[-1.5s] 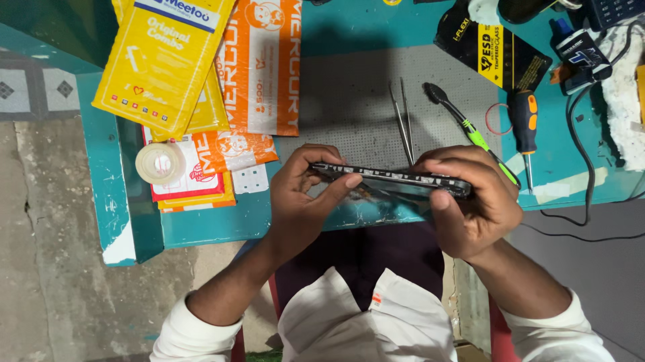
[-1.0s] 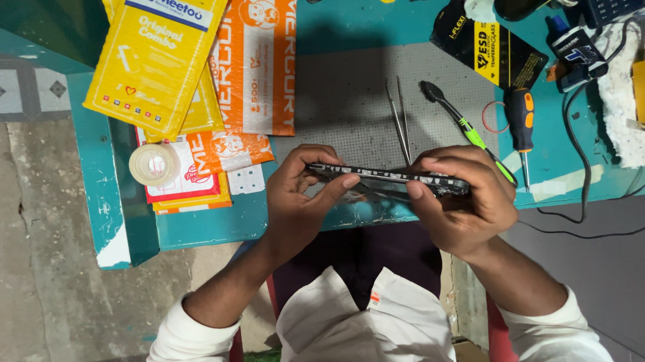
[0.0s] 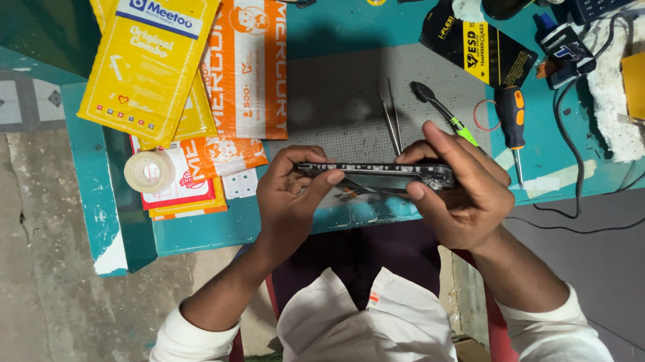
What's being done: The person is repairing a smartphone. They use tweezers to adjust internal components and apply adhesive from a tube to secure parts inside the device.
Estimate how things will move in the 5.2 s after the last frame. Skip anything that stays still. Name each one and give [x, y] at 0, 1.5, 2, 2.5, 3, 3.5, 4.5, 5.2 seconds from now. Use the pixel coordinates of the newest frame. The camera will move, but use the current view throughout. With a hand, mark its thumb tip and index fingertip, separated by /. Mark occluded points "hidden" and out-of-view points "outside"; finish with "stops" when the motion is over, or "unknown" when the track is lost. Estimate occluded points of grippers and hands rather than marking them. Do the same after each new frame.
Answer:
right hand: [410, 179]/[433, 123] [419, 176]/[426, 130] [419, 174]/[425, 133] [423, 180]/[425, 140] [428, 173]/[426, 143] [419, 169]/[427, 152] [392, 173]/[431, 158] [438, 175]/[431, 155]

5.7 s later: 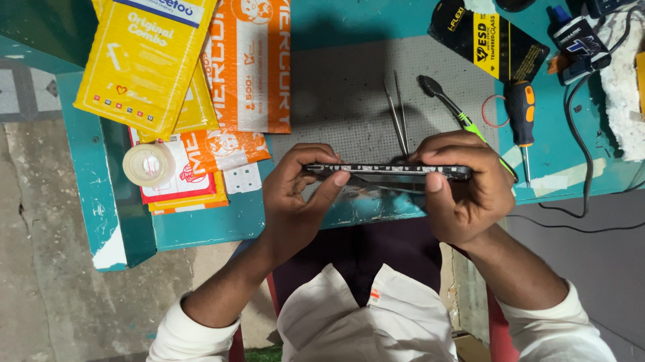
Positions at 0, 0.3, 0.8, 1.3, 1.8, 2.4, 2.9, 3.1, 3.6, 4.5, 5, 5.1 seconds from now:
opened smartphone: [388, 172] [389, 171] [388, 172] [388, 171] [391, 165] [396, 162] [400, 164] [401, 164] [401, 167] [378, 148] stops
left hand: [345, 178]/[334, 159] [341, 178]/[334, 161] [337, 178]/[334, 161] [338, 179]/[334, 159] [341, 179]/[335, 159] [347, 182]/[338, 159] [352, 185]/[341, 163] [355, 186]/[340, 164] [358, 184]/[343, 166] [333, 163]/[323, 150] stops
right hand: [432, 166]/[439, 154] [425, 162]/[440, 154] [419, 163]/[438, 155] [402, 168]/[437, 154] [396, 157]/[444, 125] [387, 159]/[457, 121] [377, 166]/[468, 124] [375, 169]/[475, 123] [370, 174]/[475, 129] [438, 146]/[451, 94] [425, 143]/[439, 96] [424, 142]/[438, 97]

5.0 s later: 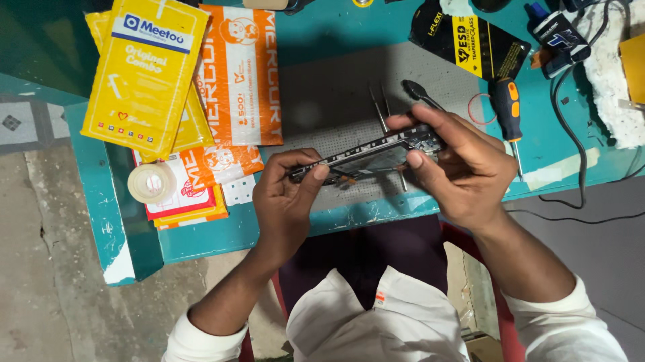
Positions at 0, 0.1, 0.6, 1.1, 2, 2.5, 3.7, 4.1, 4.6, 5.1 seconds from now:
opened smartphone: [367, 158] [367, 158] [365, 157] [365, 158] [382, 180] [369, 211] [360, 202] [359, 213] [365, 213] [364, 217]
left hand: [323, 172]/[311, 161] [322, 173]/[312, 161] [321, 174]/[311, 163] [321, 174]/[310, 163] [343, 200]/[340, 178] [348, 197]/[358, 185] [323, 199]/[322, 218] [344, 215]/[335, 217] [347, 215]/[340, 211] [350, 217]/[342, 209]
right hand: [410, 150]/[419, 104] [409, 149]/[417, 105] [409, 145]/[416, 107] [413, 149]/[416, 106] [422, 156]/[418, 115] [381, 175]/[374, 127] [373, 214]/[363, 168] [363, 217]/[371, 139] [366, 212]/[372, 175] [367, 206]/[374, 176]

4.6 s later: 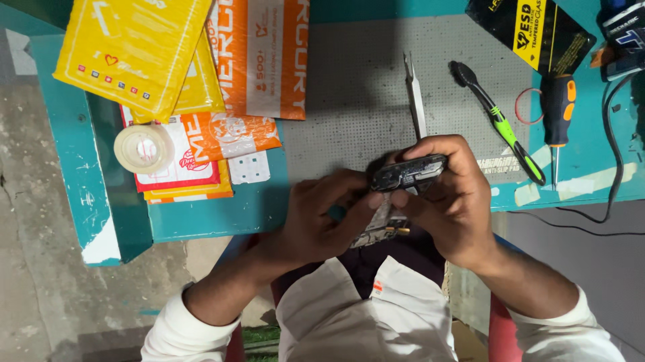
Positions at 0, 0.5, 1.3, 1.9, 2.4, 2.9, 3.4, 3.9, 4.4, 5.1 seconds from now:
opened smartphone: [398, 199] [395, 202] [397, 203] [395, 203] [396, 203] [394, 201] [377, 197] [397, 181] [403, 188] [402, 188]
left hand: [377, 199]/[368, 192] [380, 201]/[372, 191] [379, 204]/[370, 194] [380, 202]/[371, 192] [377, 201]/[369, 198] [378, 199]/[367, 196] [362, 166]/[366, 170] [378, 185]/[372, 141] [383, 202]/[379, 160] [383, 203]/[379, 167]
right hand: [397, 197]/[413, 156] [397, 190]/[412, 158] [400, 192]/[418, 160] [399, 197]/[417, 160] [394, 197]/[413, 159] [395, 193]/[412, 158] [404, 176]/[391, 146] [429, 170]/[428, 138] [433, 190]/[448, 150] [422, 190]/[421, 173]

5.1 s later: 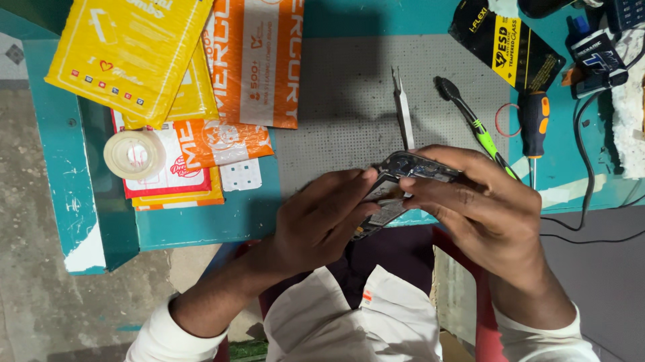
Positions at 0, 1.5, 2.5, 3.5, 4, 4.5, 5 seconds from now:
left hand: [374, 211]/[371, 176] [373, 213]/[374, 183] [373, 215]/[373, 185] [372, 212]/[370, 176] [372, 203]/[372, 157] stops
right hand: [412, 198]/[411, 182] [405, 204]/[409, 189] [407, 198]/[420, 177] [413, 196]/[432, 176] [415, 183]/[428, 142] [413, 184]/[425, 141] [410, 186]/[424, 143]

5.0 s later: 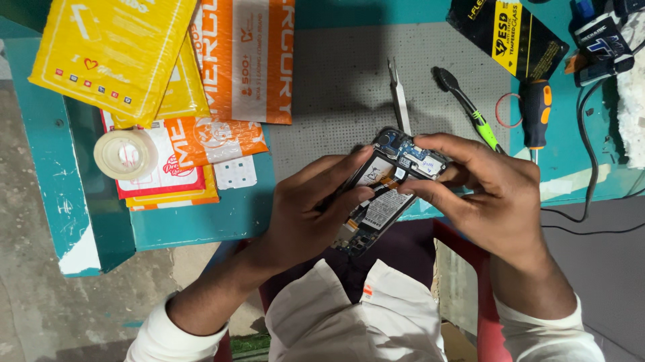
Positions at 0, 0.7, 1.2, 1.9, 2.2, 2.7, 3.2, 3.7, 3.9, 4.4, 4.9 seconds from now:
opened smartphone: [386, 191] [383, 191] [381, 190] [364, 170] [367, 176] [375, 178] stops
metal tweezers: [404, 118] [404, 118] [404, 118] [404, 118] [416, 125] [576, 177] [493, 230] [454, 243] stops
left hand: [369, 196]/[368, 148] [367, 197]/[367, 147] [368, 198]/[369, 155] [346, 173]/[336, 129] [346, 178]/[340, 138] [355, 184]/[348, 145] [362, 189]/[359, 149] [361, 189]/[355, 151] stops
right hand: [411, 181]/[425, 137] [409, 181]/[424, 138] [410, 186]/[421, 149] [472, 154]/[447, 109] [424, 122]/[406, 103] [523, 157]/[546, 148] [425, 204]/[456, 190] [409, 209]/[431, 202] [406, 208]/[428, 201] stops

